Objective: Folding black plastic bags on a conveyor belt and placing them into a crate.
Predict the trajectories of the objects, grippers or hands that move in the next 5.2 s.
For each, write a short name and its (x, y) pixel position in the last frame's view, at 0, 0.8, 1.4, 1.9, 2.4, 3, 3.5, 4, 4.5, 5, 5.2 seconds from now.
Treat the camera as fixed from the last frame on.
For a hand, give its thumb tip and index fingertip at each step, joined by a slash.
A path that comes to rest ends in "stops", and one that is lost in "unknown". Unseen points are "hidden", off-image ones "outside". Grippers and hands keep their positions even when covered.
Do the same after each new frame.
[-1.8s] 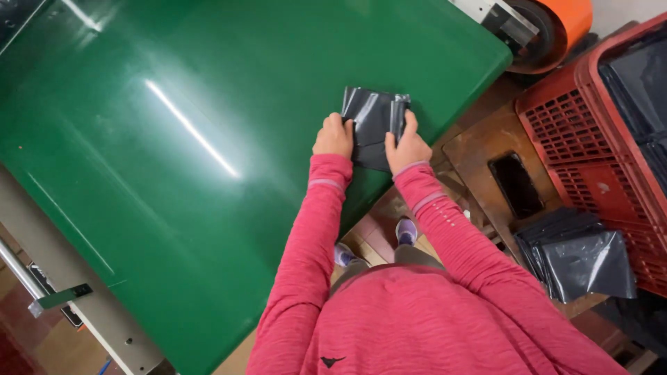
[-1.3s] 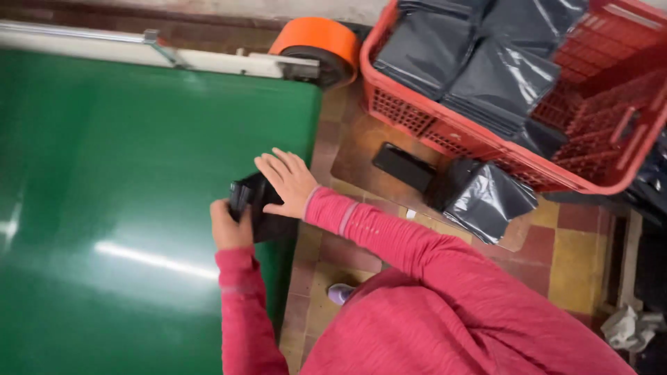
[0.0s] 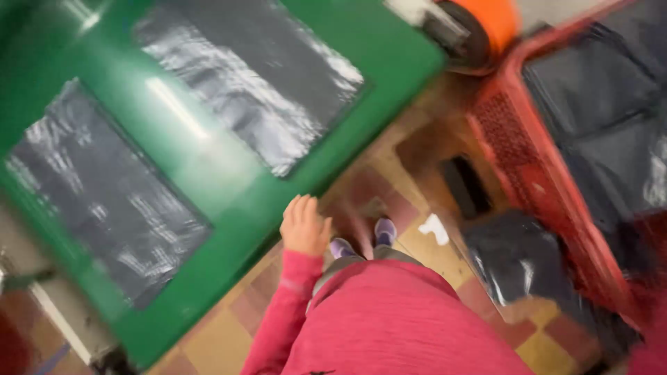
black plastic bag: (250, 75) (262, 151) (254, 142) (256, 143) (271, 152) (315, 138) (298, 153) (333, 133) stops
black plastic bag: (104, 193) (104, 193) (104, 193) (104, 193) (104, 193) (104, 193) (104, 193) (104, 193) (90, 282) (119, 227) (125, 230)
left hand: (326, 219)/(312, 197) (192, 201)/(188, 200) (165, 139)/(159, 141) (178, 154)/(206, 143) (192, 210)/(168, 193) (224, 155)/(237, 167) (182, 254)/(174, 248) outside outside/(131, 366) (33, 233)/(29, 231) (64, 221)/(59, 220)
right hand: (544, 193)/(535, 192) (334, 138)/(329, 115) (225, 77)/(217, 51) (209, 102)/(201, 92) (278, 162)/(261, 153) (302, 172)/(308, 177) (292, 198)/(296, 202) (220, 350)/(195, 338) (206, 304)/(191, 307) (112, 177)/(112, 170) (120, 177)/(114, 167)

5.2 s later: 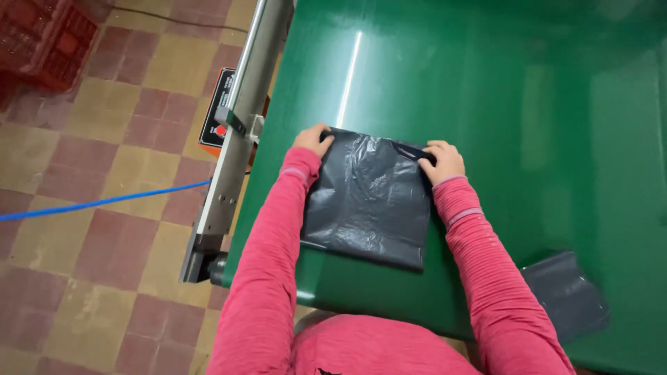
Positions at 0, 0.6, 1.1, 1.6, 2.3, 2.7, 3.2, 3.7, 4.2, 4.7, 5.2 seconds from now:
black plastic bag: (368, 198) (363, 211) (369, 228) (386, 232) (481, 291) (562, 281) (495, 236) (506, 262) (523, 366) outside hidden
left hand: (333, 138)/(328, 131) (298, 171)/(336, 177) (317, 277)/(318, 272) (366, 224)/(357, 238) (528, 342)/(528, 336) (621, 311)/(607, 300) (576, 301)/(564, 283) (569, 322)/(556, 301) outside outside outside
right hand: (420, 163)/(426, 152) (415, 244)/(411, 236) (369, 308)/(364, 287) (390, 278)/(388, 274) (542, 362)/(563, 359) (658, 359)/outside (626, 362)/outside outside outside outside outside

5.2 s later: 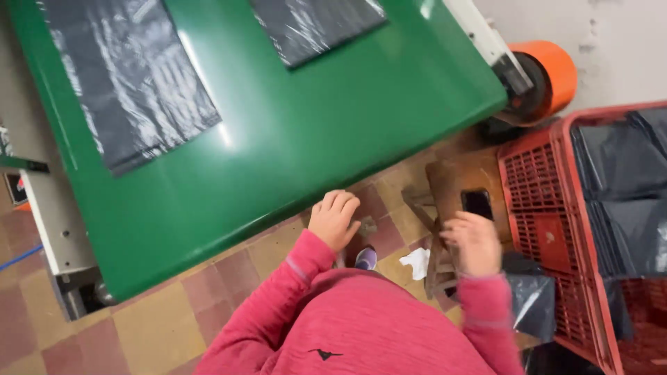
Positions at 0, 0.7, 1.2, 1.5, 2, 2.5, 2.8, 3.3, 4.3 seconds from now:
black plastic bag: (316, 23) (316, 23) (310, 107) (312, 105) (319, 106) (321, 114) (323, 112) (316, 108) (312, 154)
left hand: (360, 224)/(360, 204) (350, 212)/(352, 197) (332, 229)/(328, 198) (342, 232)/(328, 197) (323, 225)/(320, 215) (259, 81)/(253, 78) (270, 81)/(262, 79) (295, 105)/(318, 105) (308, 159)/(308, 167)
right hand: (465, 227)/(468, 212) (418, 212)/(417, 204) (403, 173)/(432, 157) (406, 166)/(432, 153) (430, 161)/(435, 137) (391, 46)/(386, 68) (354, 60)/(359, 29) (348, 72)/(348, 63) (324, 201)/(315, 194)

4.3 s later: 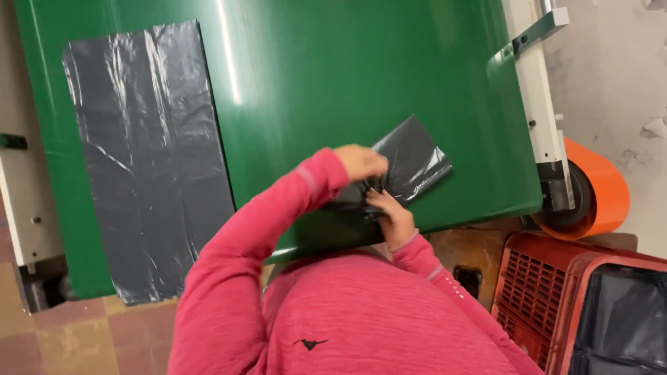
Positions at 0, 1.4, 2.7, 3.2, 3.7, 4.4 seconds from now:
black plastic bag: (396, 170) (390, 188) stops
black plastic bag: (149, 161) (177, 166) (226, 148) (226, 153) (222, 195) (287, 195)
left hand: (384, 172)/(375, 177) (192, 249)/(191, 249) (178, 101)/(170, 95) (170, 126)/(205, 134) (176, 205)/(156, 177) (269, 168)/(270, 181)
right hand: (380, 214)/(372, 206) (271, 251)/(257, 225) (272, 105)/(277, 98) (261, 130)/(259, 121) (276, 219)/(269, 214) (300, 219)/(297, 209)

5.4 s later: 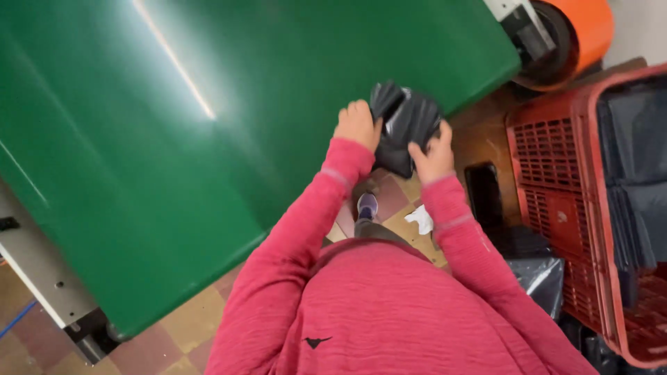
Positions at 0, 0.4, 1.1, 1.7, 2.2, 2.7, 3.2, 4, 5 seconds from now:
black plastic bag: (404, 127) (444, 226) hidden hidden hidden hidden hidden hidden hidden
black plastic bag: hidden hidden (338, 103) (332, 156) (317, 147) (319, 153) (311, 147) (318, 177) (331, 177)
left hand: (379, 118)/(363, 114) (408, 230)/(415, 223) (356, 233)/(350, 210) (319, 267)/(318, 260) (244, 135)/(238, 133) (250, 139)/(240, 137) (266, 145)/(301, 143) (309, 184)/(289, 159) (284, 199)/(274, 193)
right hand: (412, 148)/(439, 122) (433, 227)/(447, 189) outside (481, 213)/(442, 194) (413, 103)/(376, 123) (362, 110)/(370, 88) (330, 96)/(331, 85) (308, 179)/(306, 148) (348, 198)/(348, 191)

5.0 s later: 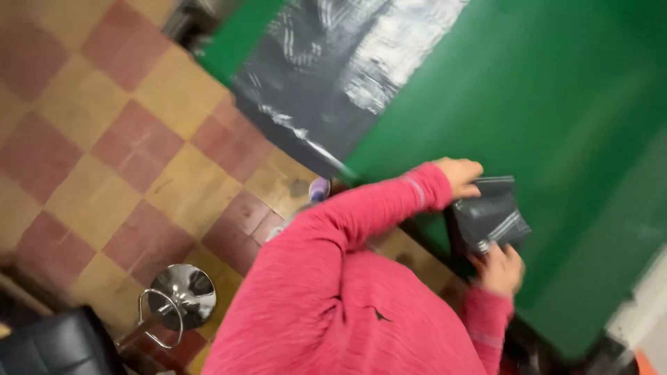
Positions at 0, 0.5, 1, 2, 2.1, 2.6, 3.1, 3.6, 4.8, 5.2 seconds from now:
black plastic bag: (488, 216) hidden hidden (519, 278) (519, 278) (519, 278) (519, 278) (519, 278) hidden hidden
black plastic bag: (339, 73) (419, 110) (404, 151) (412, 105) (412, 109) (391, 132) (402, 142) (418, 166) (514, 263) (478, 233)
left hand: (481, 194)/(474, 180) (294, 138)/(287, 145) (285, 173)/(277, 170) (418, 41)/(429, 14) (432, 59)/(441, 40) (368, 33)/(395, 69) (352, 134)/(349, 131) (436, 116)/(416, 141) (548, 289)/(546, 271) (504, 261)/(511, 246)

